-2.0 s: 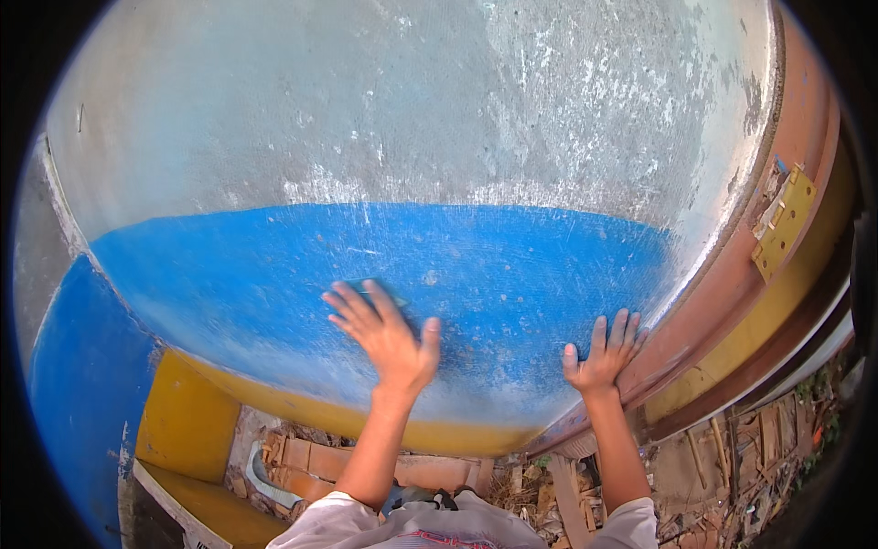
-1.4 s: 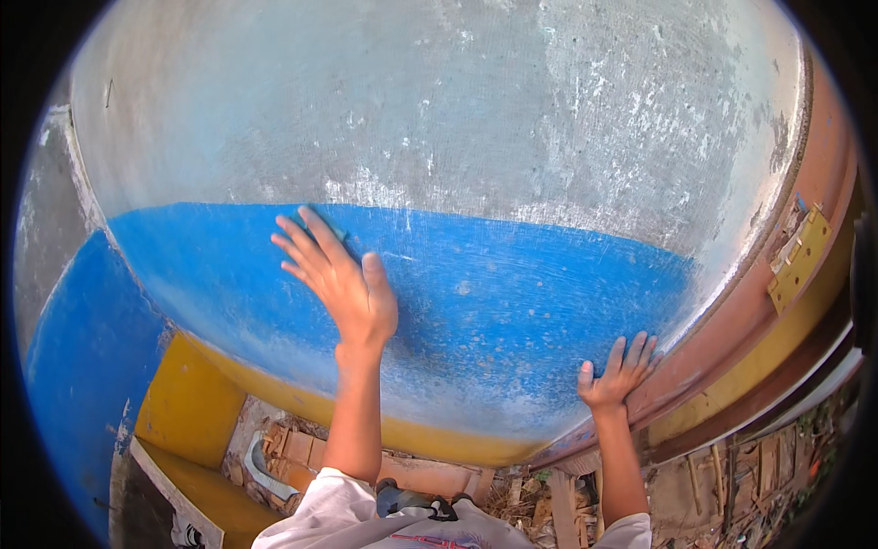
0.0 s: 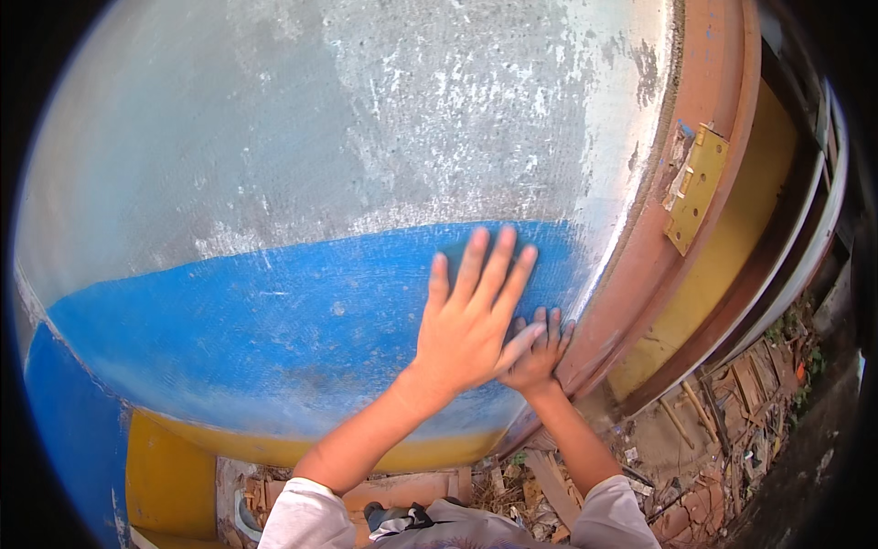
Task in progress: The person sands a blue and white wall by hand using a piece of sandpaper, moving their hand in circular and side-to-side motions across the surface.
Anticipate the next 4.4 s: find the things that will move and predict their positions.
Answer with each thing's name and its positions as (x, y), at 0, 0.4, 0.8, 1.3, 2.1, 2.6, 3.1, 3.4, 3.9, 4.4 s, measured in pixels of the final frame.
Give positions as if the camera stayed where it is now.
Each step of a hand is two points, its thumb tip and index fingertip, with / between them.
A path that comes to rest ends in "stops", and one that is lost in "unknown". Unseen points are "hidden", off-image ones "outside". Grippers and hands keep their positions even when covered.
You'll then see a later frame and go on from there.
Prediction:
teal sandpaper piece: (486, 258) (483, 243) (478, 259) (403, 313) (331, 327) (386, 345) (363, 309) (348, 284) (423, 296) (404, 320)
left hand: (526, 327)/(510, 253) (534, 317)/(506, 242) (555, 326)/(525, 249) (454, 347)/(392, 296) (380, 349)/(321, 312) (408, 369)/(360, 330) unknown

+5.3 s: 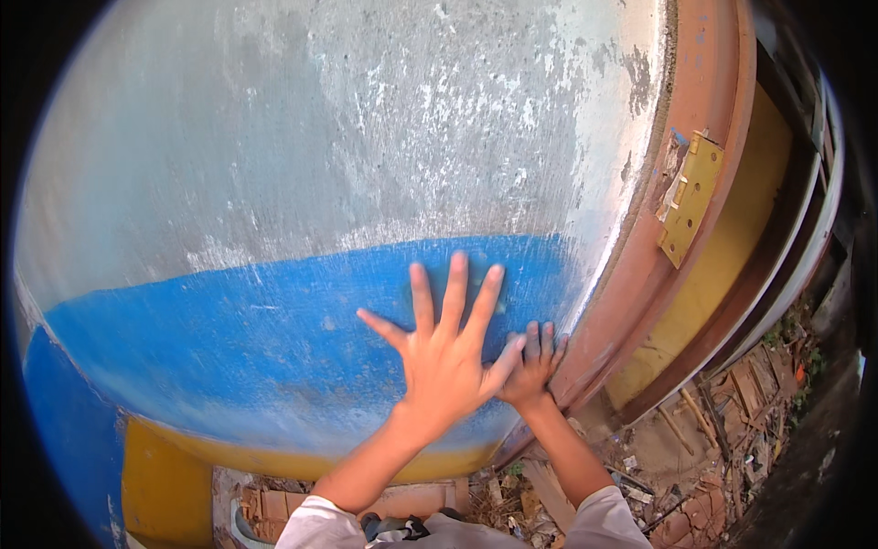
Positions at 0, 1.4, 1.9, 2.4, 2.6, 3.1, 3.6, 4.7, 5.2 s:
teal sandpaper piece: (458, 287) (327, 285) (333, 306) (335, 323) (269, 349) (230, 303) (244, 283) (407, 287) (476, 251)
left hand: (516, 333)/(494, 269) (404, 320)/(349, 269) (403, 335)/(338, 288) (400, 362)/(349, 316) (321, 348)/(257, 319) (294, 321)/(241, 282) (305, 313)/(252, 266) (473, 332)/(452, 273) (521, 318)/(515, 255)

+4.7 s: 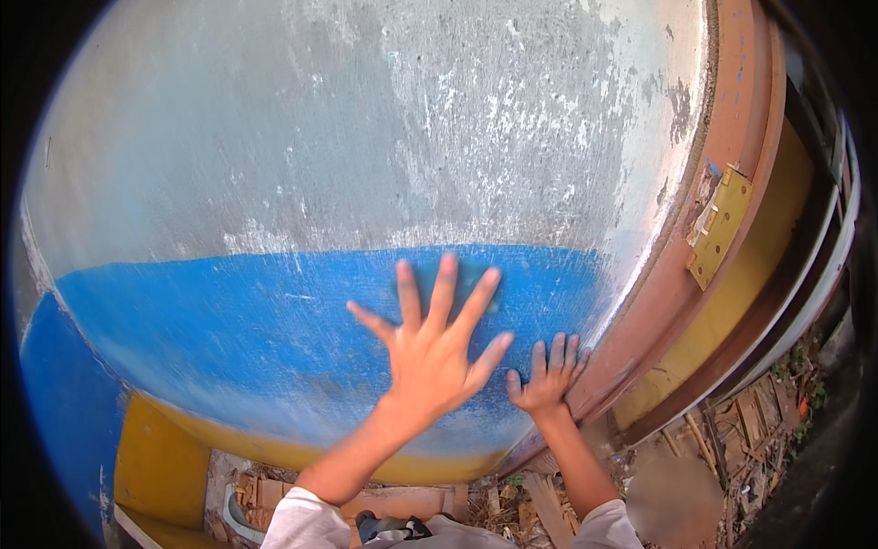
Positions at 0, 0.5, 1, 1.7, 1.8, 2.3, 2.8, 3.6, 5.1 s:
teal sandpaper piece: (447, 288) (517, 259) (490, 306) (456, 359) (444, 363) (385, 380) (323, 362) (357, 361) (316, 332)
left hand: (507, 338)/(493, 278) (555, 328)/(555, 267) unknown

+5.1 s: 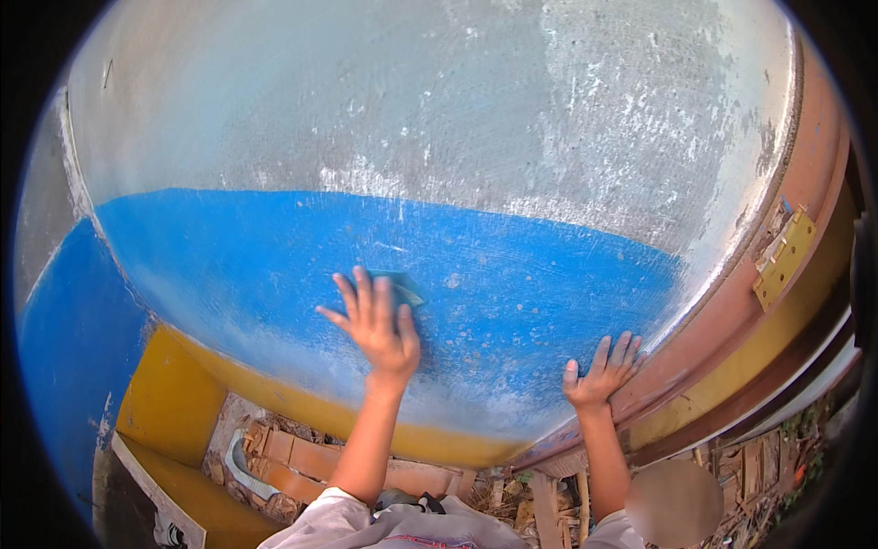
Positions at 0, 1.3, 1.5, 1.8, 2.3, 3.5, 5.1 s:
teal sandpaper piece: (388, 290) (500, 314) (454, 280) (518, 340) (490, 348) (530, 292) (339, 280)
left hand: (400, 300)/(392, 266) (498, 332)/(515, 319) (470, 299)/(482, 280) (523, 360)/(533, 339) (526, 390)/(498, 336) (555, 361)/(533, 295) (410, 321)/(347, 277)
right hand: (572, 360)/(608, 332) (564, 363)/(594, 335) (566, 363)/(595, 335) (564, 361)/(594, 332) (559, 364)/(588, 337) (566, 364)/(597, 336) (575, 363)/(610, 336)

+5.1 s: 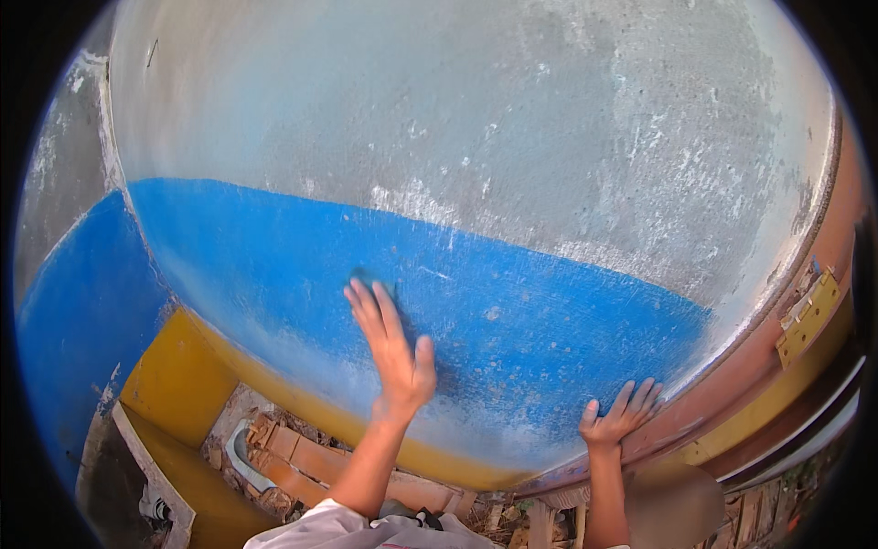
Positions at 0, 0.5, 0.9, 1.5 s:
teal sandpaper piece: (375, 295) (390, 269) (342, 224) (406, 333)
left hand: (442, 344)/(382, 292) (454, 339)/(401, 279) (412, 291)/(346, 243) (458, 366)/(403, 315)

